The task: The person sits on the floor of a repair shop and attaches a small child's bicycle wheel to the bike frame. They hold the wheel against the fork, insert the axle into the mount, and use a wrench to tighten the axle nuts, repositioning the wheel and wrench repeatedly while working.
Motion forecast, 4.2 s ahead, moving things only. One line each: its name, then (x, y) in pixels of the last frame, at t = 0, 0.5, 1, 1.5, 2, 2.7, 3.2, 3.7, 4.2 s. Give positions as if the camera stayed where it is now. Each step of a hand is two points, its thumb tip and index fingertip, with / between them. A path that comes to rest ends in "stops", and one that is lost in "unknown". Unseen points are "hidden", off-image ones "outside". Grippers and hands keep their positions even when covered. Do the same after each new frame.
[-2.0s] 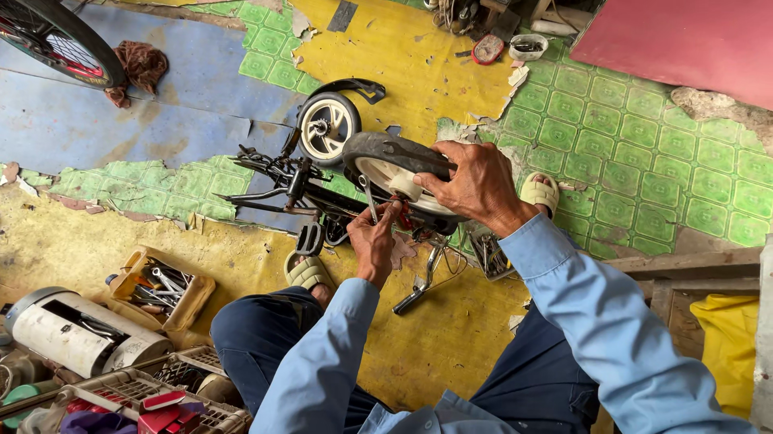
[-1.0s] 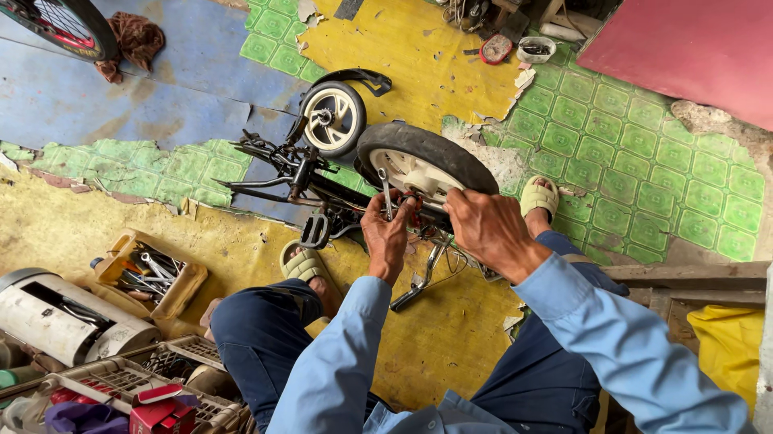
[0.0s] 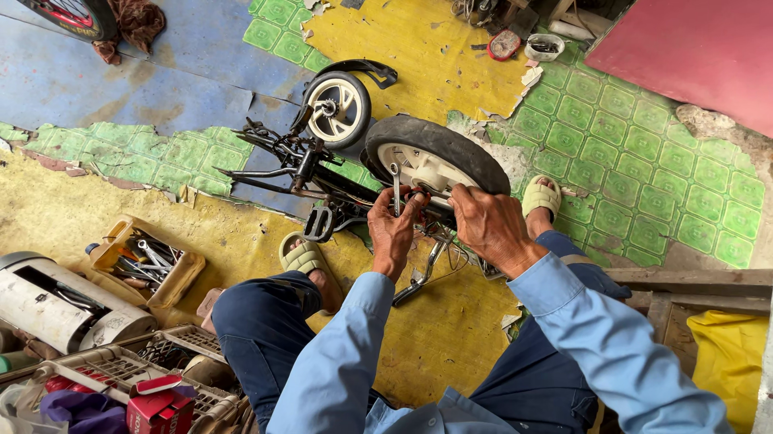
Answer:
silver combination wrench: (396, 193) (397, 194) (385, 209) (421, 235) (430, 229) (434, 215) (433, 204) (433, 206) (430, 215)
left hand: (420, 193)/(414, 187) (419, 195)/(416, 190) (390, 212)/(383, 225) (420, 221)/(431, 225) (428, 215)/(440, 212) (405, 195)/(401, 188) (413, 192)/(415, 188) (413, 197)/(414, 192) (412, 202)/(410, 195)
right hand: (452, 201)/(459, 200) (452, 210)/(458, 207) (451, 210)/(456, 210) (451, 208)/(456, 207) (442, 242)/(437, 225) (450, 228)/(457, 228) (447, 229)/(441, 200) (448, 222)/(455, 216) (429, 216)/(431, 213)

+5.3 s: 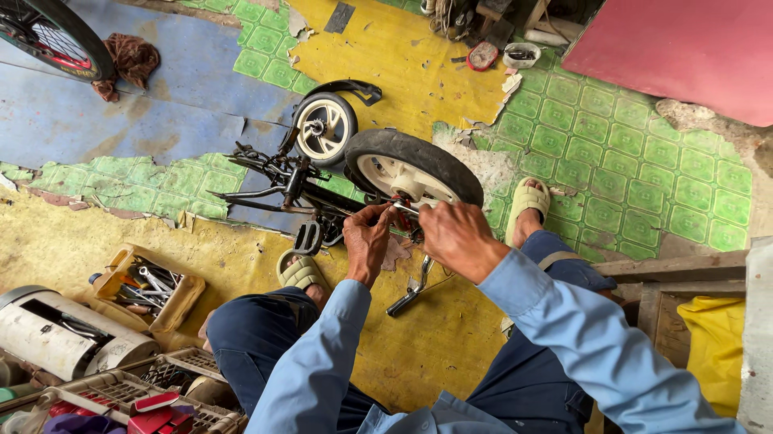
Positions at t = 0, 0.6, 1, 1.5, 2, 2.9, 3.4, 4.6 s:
left hand: (393, 203)/(393, 201) (393, 204)/(394, 209) (399, 209)/(399, 210) (398, 210)/(390, 212) (394, 206)/(395, 218) (392, 202)/(400, 211) (396, 206)/(391, 206) (391, 193)/(397, 208)
right hand: (428, 225)/(430, 214) (430, 222)/(432, 216) (412, 222)/(415, 223) (399, 227)/(397, 218) (428, 223)/(436, 230) (420, 218)/(422, 216) (408, 214)/(413, 216) (413, 217)/(417, 215)

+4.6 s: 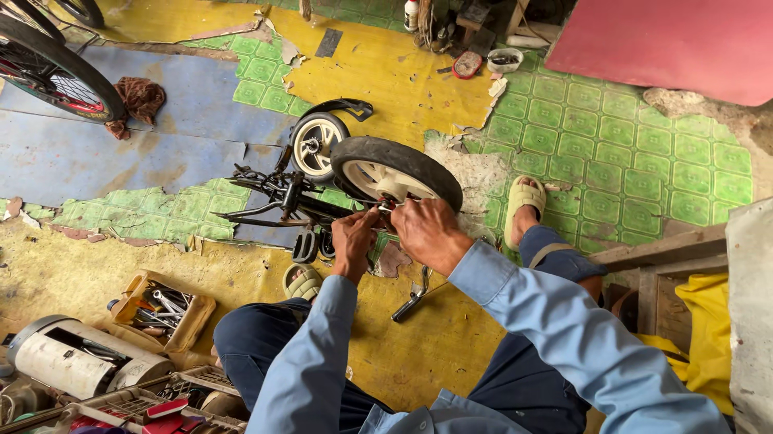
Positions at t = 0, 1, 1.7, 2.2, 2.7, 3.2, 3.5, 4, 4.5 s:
silver combination wrench: (388, 210) (405, 214) (397, 222) (395, 227) (393, 210) (398, 210) (401, 210) (397, 221) (398, 219)
right hand: (400, 220)/(405, 217) (419, 217)/(425, 228) (392, 217)/(394, 221) (403, 233)/(411, 238) (408, 218)/(410, 209) (371, 195)/(375, 196) (418, 212)/(424, 218) (394, 213)/(396, 214) (392, 212)/(397, 216)

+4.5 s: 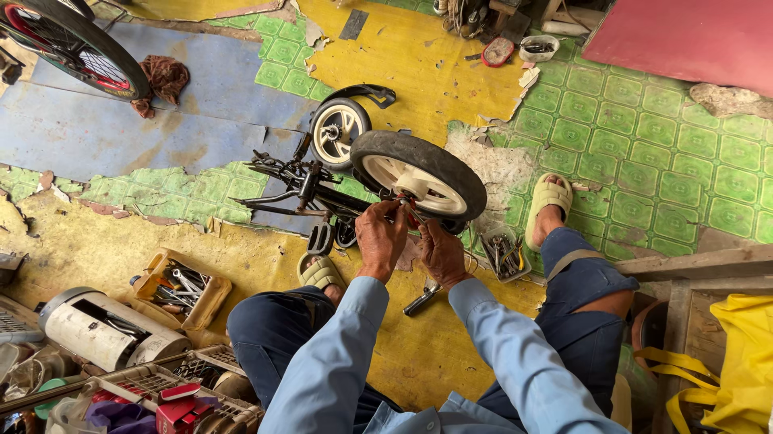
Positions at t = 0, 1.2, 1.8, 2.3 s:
silver combination wrench: (417, 217) (406, 203) (416, 212) (425, 219)
left hand: (406, 202)/(399, 198) (400, 193)/(403, 211) (402, 193)/(409, 211) (405, 201)/(401, 200)
right hand: (411, 210)/(416, 214) (413, 203)/(418, 200) (409, 207)/(418, 205) (430, 224)/(430, 215)

